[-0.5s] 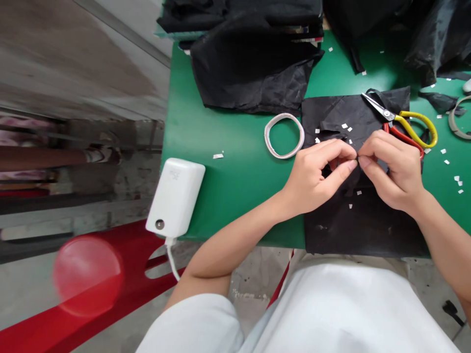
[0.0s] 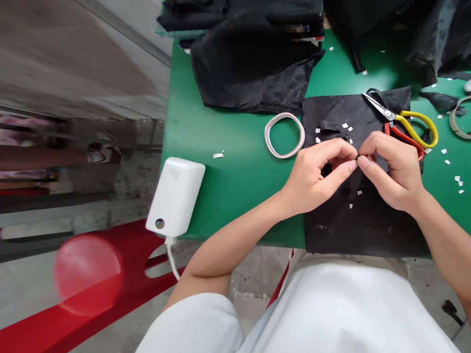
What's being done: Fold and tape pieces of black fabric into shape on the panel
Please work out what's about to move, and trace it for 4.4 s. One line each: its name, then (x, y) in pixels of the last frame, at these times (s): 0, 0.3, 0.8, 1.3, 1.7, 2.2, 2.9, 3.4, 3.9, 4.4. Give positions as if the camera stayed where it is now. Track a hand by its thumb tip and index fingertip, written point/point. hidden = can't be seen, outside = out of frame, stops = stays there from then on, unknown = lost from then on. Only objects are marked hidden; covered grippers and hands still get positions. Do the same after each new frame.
left hand: (359, 164)/(353, 171) (362, 170)/(355, 170) (367, 157)/(351, 164) (358, 158)/(356, 162) (357, 160)/(354, 167) (355, 161)/(354, 169) (353, 160)/(351, 168) stops

